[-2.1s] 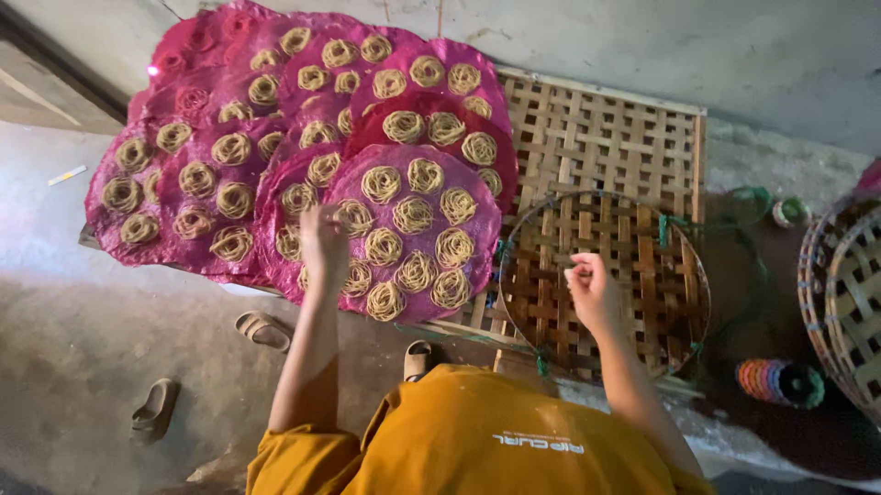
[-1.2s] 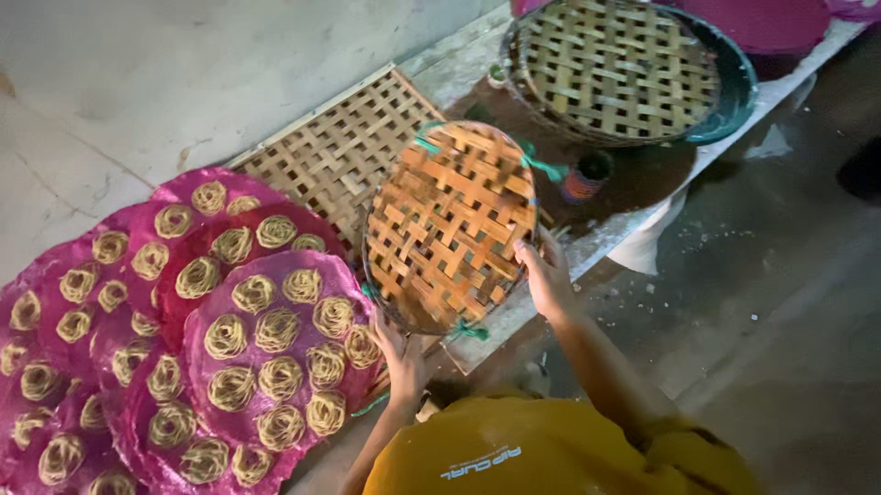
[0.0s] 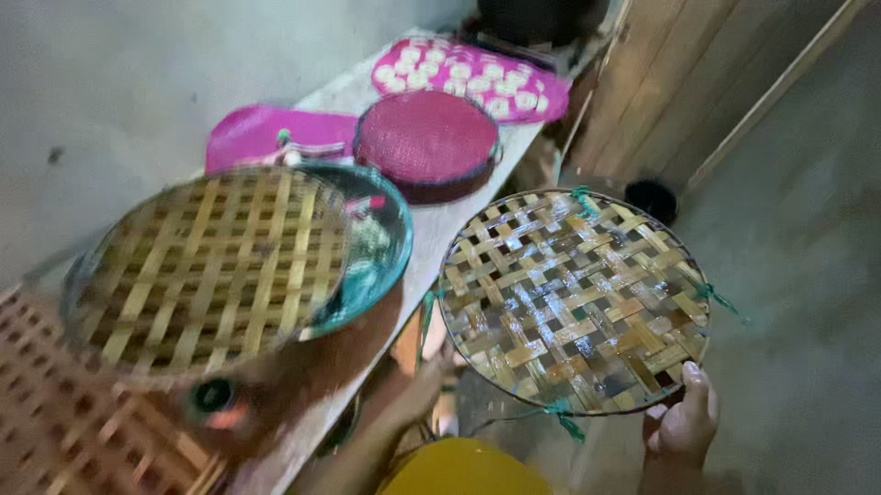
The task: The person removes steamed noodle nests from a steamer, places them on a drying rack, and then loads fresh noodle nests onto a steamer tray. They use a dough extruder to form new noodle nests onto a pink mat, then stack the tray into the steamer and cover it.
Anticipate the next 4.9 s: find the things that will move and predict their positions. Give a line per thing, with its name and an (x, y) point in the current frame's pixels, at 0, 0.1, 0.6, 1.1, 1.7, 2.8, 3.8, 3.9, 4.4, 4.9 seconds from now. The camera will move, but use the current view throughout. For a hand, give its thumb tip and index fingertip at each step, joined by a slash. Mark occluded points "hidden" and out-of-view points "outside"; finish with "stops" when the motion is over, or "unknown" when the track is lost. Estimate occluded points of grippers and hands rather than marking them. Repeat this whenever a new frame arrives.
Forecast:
round bamboo tray with green rope handles: (574, 302) (576, 234) (442, 115) (405, 151) (421, 107) (421, 107) (421, 107) (421, 107) (421, 107) hidden
pink mat with noodle nests: (502, 91) (502, 91) (502, 91) (502, 91) (502, 91) (467, 107) (473, 20) outside (409, 4) (393, 141)
left hand: (453, 355)/(460, 352) (470, 343)/(480, 343) (409, 262)/(397, 238) (444, 211)/(428, 199) (451, 105)/(444, 93) (421, 129)/(397, 131) (411, 29)/(411, 34) outside (341, 1)/(340, 9) (353, 180)/(353, 183)
right hand: (693, 367)/(676, 351) (675, 299)/(662, 296) (494, 147)/(492, 142) (504, 151)/(494, 165) (511, 97)/(516, 103) (499, 105)/(500, 105) (494, 7)/(498, 1) outside outside (386, 100)/(384, 100)

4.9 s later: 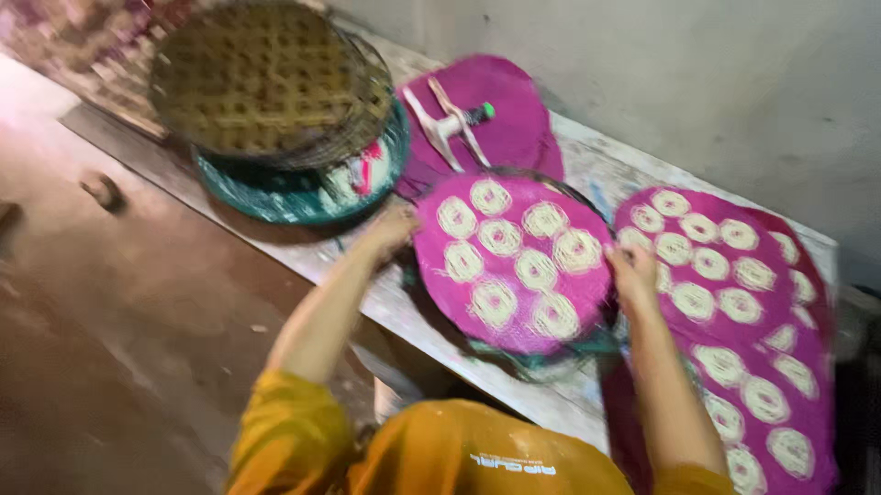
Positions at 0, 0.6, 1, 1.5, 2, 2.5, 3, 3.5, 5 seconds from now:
round woven bamboo tray: (255, 80) (255, 80) (255, 80) (255, 80) (255, 80) (255, 80) (255, 80) (255, 80) (272, 112)
pink mat with noodle nests: (512, 261) (513, 243) stops
stack of colorful plastic cups: hidden hidden (187, 116) (201, 137) (198, 208) (357, 285) (389, 287) (379, 287) (379, 287)
small dark green plastic cup: hidden hidden hidden hidden hidden (360, 249) (455, 310) (455, 196) (577, 247)
left hand: (430, 220)/(433, 224) (257, 201)/(250, 192) (202, 153)/(159, 131) (216, 147)/(210, 138) (255, 254)/(231, 202) (375, 322)/(368, 262) (402, 318)/(393, 265) (391, 335)/(384, 269) (188, 151)/(169, 141)
right hand: (605, 244)/(608, 244) (434, 144)/(432, 131) (407, 160)/(406, 149) (375, 162)/(378, 156) (209, 232)/(205, 173) (380, 280)/(399, 237) (458, 343)/(492, 303) (453, 222)/(483, 187) (464, 344)/(492, 308)

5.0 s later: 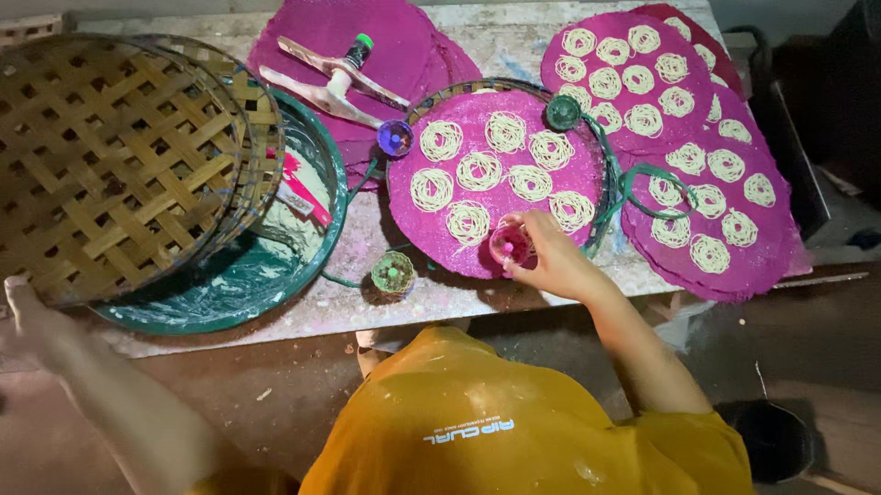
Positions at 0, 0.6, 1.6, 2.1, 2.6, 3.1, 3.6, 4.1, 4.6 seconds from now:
round woven bamboo tray: (96, 168) (67, 115) (489, 185) (513, 180) (514, 150) (514, 150) (514, 150) (514, 150) hidden
pink mat with noodle nests: (624, 80) (624, 80) (624, 80) (624, 80) (622, 86) (616, 83) (662, 9) (509, 95) (493, 153)
left hand: (30, 282)/outside outside (395, 215)/(367, 190) (523, 107)/(508, 81) (570, 73)/(551, 83) (549, 74)/(540, 78) outside (388, 94)/(371, 68) (364, 210)/(337, 179)
right hand: (503, 266)/(507, 218) (514, 232)/(526, 183) (587, 204)/(602, 182) (721, 114)/(727, 104) (702, 80)/(710, 86) (695, 73)/(700, 72) outside (597, 33)/(603, 26) (571, 110)/(575, 95)

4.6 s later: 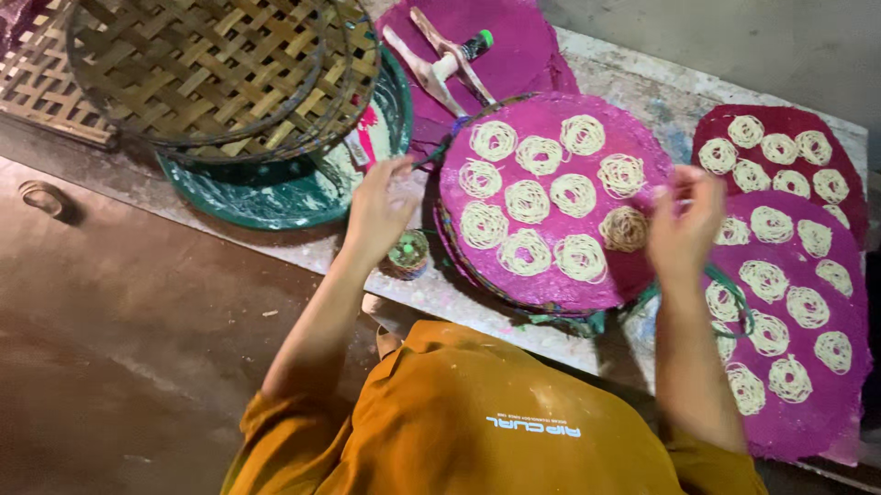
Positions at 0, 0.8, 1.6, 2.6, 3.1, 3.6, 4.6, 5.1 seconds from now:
round woven bamboo tray: (195, 58) (195, 58) (195, 58) (217, 57) (530, 136) (559, 205) (491, 204) (491, 204)
pink mat with noodle nests: (778, 351) (778, 351) (778, 351) (778, 351) (778, 351) (778, 351) (754, 374) (742, 368)
stack of colorful plastic cups: (405, 253) (408, 263) hidden (408, 272) stops
small olive green plastic cup: hidden (460, 204) (544, 91) (677, 228) hidden hidden hidden hidden
left hand: (416, 202)/(405, 164) (423, 289)/(397, 235) (464, 234)/(439, 174) (139, 137)/(126, 113) (383, 167)/(379, 111) (444, 212)/(440, 164) (742, 287)/(743, 273) (698, 273)/(690, 265)
right hand: (662, 193)/(673, 180) (448, 231)/(451, 181) (518, 120)/(554, 70) (682, 215)/(742, 186) (663, 231)/(666, 196) (655, 289)/(655, 289) (805, 473)/(822, 486) (793, 462)/(819, 472)

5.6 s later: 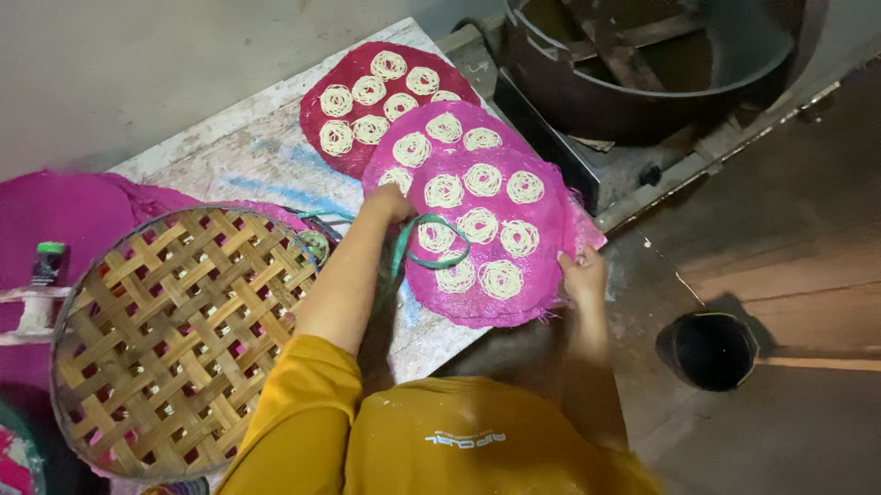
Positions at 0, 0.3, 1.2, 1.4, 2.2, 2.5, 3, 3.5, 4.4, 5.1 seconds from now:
pink mat with noodle nests: (482, 237) (509, 232) (221, 218) (163, 271) (152, 308) stops
stack of colorful plastic cups: (176, 488) (176, 488) (176, 488) (176, 488) (152, 463) (134, 477) hidden hidden (158, 458) (162, 459)
small amber plastic cup: outside outside outside outside (138, 467) (124, 480) (90, 434) (111, 201) (90, 215) (90, 215)
small blue plastic cup: hidden hidden hidden hidden hidden hidden (92, 450) (112, 407) stops
small dark purple plastic cup: hidden hidden hidden hidden hidden hidden hidden hidden (191, 436) (156, 457)
left hand: (414, 217)/(404, 215) (443, 189)/(435, 186) (21, 243)/(15, 248) (14, 331)/outside (191, 456)/(131, 448) (177, 463)/(106, 466) (144, 437)/(0, 433) (156, 410)/(40, 400) (188, 465)/(129, 438) (154, 489)/(47, 472)
right hand: (558, 252)/(564, 244) (579, 227)/(583, 220) (337, 113)/(333, 96) (261, 166)/(262, 158) (178, 341)/(165, 328) (144, 381)/(133, 372) (101, 404)/(86, 395) (113, 185)/(117, 178) (98, 295)/(70, 292) (195, 382)/(171, 366)

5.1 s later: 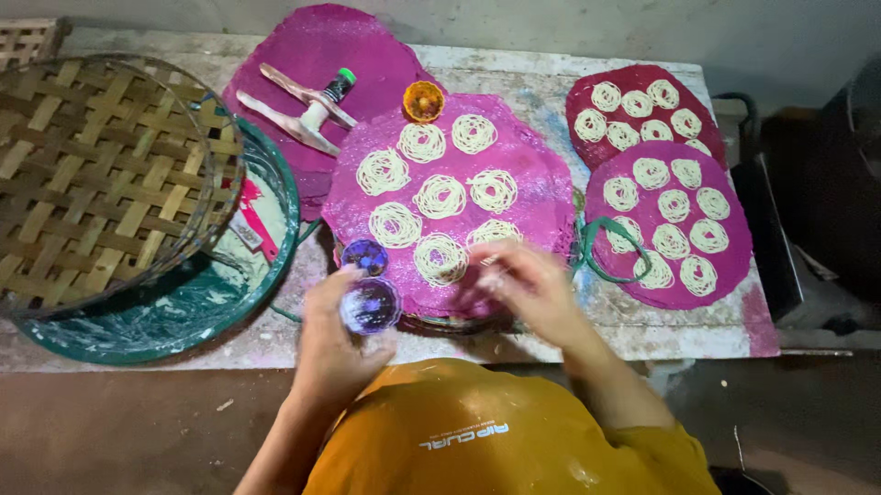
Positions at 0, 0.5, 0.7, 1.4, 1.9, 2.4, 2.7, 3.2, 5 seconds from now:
round woven bamboo tray: (83, 179) (83, 179) (62, 173) (59, 147) (399, 111) (449, 188) (444, 200) (440, 207) (461, 211)
pink mat with noodle nests: (668, 224) (668, 224) (668, 224) (668, 224) (668, 224) (668, 224) (668, 224) (668, 224) (673, 71)
small dark purple plastic cup: (369, 307) (560, 219) (559, 211) (561, 203) (561, 203) hidden hidden hidden hidden
left hand: (387, 334)/(349, 272) (165, 268)/(76, 248) (48, 294)/outside outside (260, 197)/(229, 152) (346, 255)/(318, 210) (345, 268)/(316, 227) (560, 209)/(567, 169) unknown
right hand: (486, 279)/(476, 256) (584, 214)/(584, 199) (581, 209)/(585, 193) (620, 197)/(620, 188) (604, 120)/(584, 94) (572, 163)/(573, 142) (564, 173)/(568, 152) (735, 206)/(748, 193) (862, 11)/(870, 5)

